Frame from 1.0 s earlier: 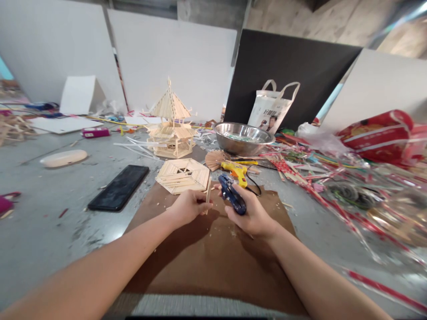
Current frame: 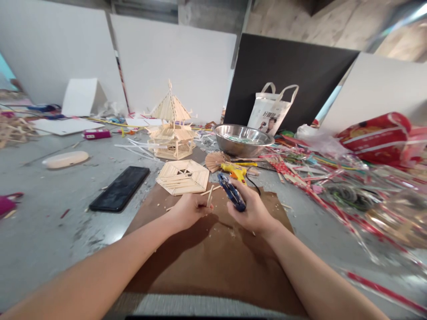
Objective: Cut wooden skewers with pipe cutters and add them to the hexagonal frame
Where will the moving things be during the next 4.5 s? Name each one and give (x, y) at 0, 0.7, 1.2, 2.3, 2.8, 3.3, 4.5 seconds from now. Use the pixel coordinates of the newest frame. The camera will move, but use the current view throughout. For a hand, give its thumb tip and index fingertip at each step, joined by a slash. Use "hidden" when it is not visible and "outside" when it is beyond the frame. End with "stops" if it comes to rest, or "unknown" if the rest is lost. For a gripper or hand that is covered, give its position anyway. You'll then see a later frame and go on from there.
blue pipe cutter: (232, 193) (230, 189) (222, 198) (220, 203) (221, 201) (230, 189) (222, 195)
wooden skewer piece: (209, 196) (205, 191) (208, 198) hidden (210, 199) (213, 187) (213, 189)
short wooden skewer piece: (208, 199) (203, 198) (204, 209) hidden (201, 216) (210, 198) (209, 204)
right hand: (232, 206)/(225, 186) (237, 201)/(227, 182) (236, 208)/(220, 191) (232, 212)/(221, 199) (232, 211)/(224, 201) (233, 200)/(232, 191) (227, 207)/(221, 187)

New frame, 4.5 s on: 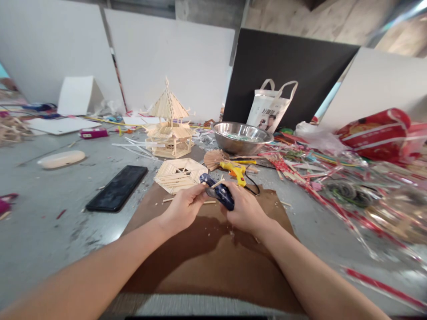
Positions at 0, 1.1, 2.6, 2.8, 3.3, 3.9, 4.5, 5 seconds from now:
wooden skewer piece: (211, 188) (212, 191) (215, 196) (215, 196) (213, 196) (212, 189) (213, 193) (213, 197)
left hand: (209, 195)/(212, 200) (213, 196)/(213, 205) (211, 198)/(204, 211) (211, 200)/(209, 213) (210, 199)/(209, 211) (212, 195)/(217, 198) (210, 197)/(209, 208) (208, 203)/(203, 215)
right hand: (225, 206)/(220, 185) (227, 208)/(219, 192) (228, 209)/(218, 189) (228, 210)/(219, 192) (228, 211)/(219, 197) (226, 207)/(219, 186) (227, 209)/(219, 191) (226, 213)/(217, 196)

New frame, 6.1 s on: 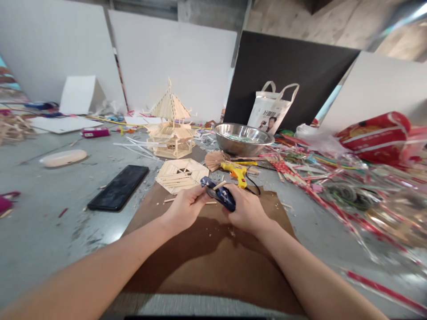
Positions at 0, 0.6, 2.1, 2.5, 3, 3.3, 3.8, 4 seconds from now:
blue pipe cutter: (220, 194) (221, 196) (220, 194) (223, 198) (256, 169) (269, 178) (263, 180) (273, 193)
wooden skewer piece: (213, 188) (215, 193) (213, 190) (219, 197) (213, 189) (212, 195) (212, 198) (212, 199)
left hand: (212, 195)/(219, 195) (213, 198)/(212, 207) (213, 197)/(215, 202) (215, 202)/(208, 214) (212, 193)/(212, 200) (207, 196)/(205, 204) stops
right hand: (226, 207)/(220, 189) (228, 210)/(220, 192) (226, 208)/(220, 188) (229, 211)/(219, 186) (250, 178)/(263, 165) (260, 183)/(279, 180) (257, 177)/(263, 172) (223, 194)/(218, 185)

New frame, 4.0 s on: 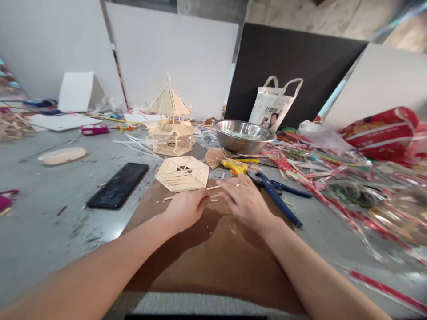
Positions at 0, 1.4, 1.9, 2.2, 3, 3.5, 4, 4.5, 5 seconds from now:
blue pipe cutter: (274, 190) (274, 190) (274, 190) (274, 190) (274, 190) (274, 190) (263, 182) (265, 181) (272, 189)
wooden skewer piece: (212, 197) (212, 201) (213, 201) (213, 201) (207, 192) (204, 186) (206, 188) (204, 190) (208, 193)
left hand: (209, 198)/(206, 202) (207, 205)/(203, 212) (211, 209)/(207, 215) (212, 206)/(207, 213) (205, 195)/(201, 201) (205, 188)/(207, 192) (205, 191)/(207, 192) (204, 193)/(208, 191) (207, 196)/(211, 195)
right hand: (224, 192)/(219, 183) (217, 208)/(217, 212) (218, 210)/(218, 217) (219, 207)/(219, 213) (223, 197)/(225, 203) (231, 191)/(228, 183) (260, 189)/(270, 186) (259, 185)/(260, 181) (233, 193)/(232, 194)

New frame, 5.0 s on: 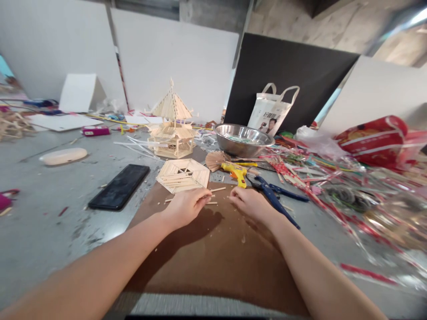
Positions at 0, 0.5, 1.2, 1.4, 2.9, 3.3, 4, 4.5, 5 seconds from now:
blue pipe cutter: (270, 192) (263, 184) (274, 170) (260, 161) (234, 173) (228, 167) (226, 166) (229, 169) (241, 184)
yellow glue gun: (236, 172) (236, 172) (237, 167) (232, 172) (220, 184) (229, 179) (242, 172) (233, 174) (233, 174)
wooden skewer piece: (209, 196) (209, 193) (206, 189) (205, 189) (208, 193) (210, 191) (210, 191) (211, 191) (219, 203)
left hand: (208, 199)/(212, 198) (206, 198)/(212, 192) (207, 194)/(207, 193) (207, 193)/(209, 191) (208, 195)/(209, 196) (210, 195)/(212, 197) (209, 194)/(211, 195) (212, 196)/(213, 198) (221, 206)/(224, 209)
right hand: (233, 196)/(232, 197) (257, 185)/(258, 183) (272, 180)/(279, 176) (258, 172)/(263, 170) (244, 185)/(237, 189) unknown

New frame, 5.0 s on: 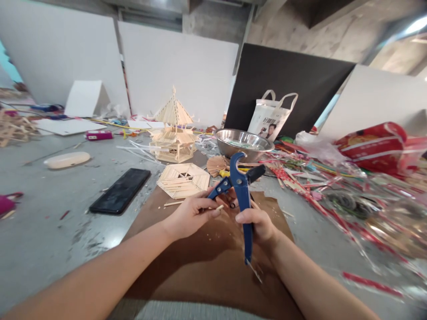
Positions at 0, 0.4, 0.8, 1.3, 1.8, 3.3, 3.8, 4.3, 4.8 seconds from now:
blue pipe cutter: (240, 189) (238, 188) (223, 197) (223, 198) (222, 198) (242, 179) (241, 180) stops
wooden skewer piece: (218, 208) (206, 194) (200, 195) hidden hidden hidden hidden hidden hidden
left hand: (220, 211)/(224, 214) (206, 196)/(208, 196) (198, 198)/(209, 195) (200, 197)/(210, 194) (202, 196)/(209, 195) (203, 201)/(204, 202) (182, 180)/(181, 179) (191, 187)/(188, 189) (194, 206)/(191, 206)
right hand: (238, 214)/(231, 205) (239, 202)/(238, 177) (232, 210)/(226, 188) (233, 210)/(226, 189) (234, 210)/(227, 191) (243, 193)/(246, 175) (242, 194)/(246, 176) (242, 195)/(244, 176) (241, 195)/(242, 175)

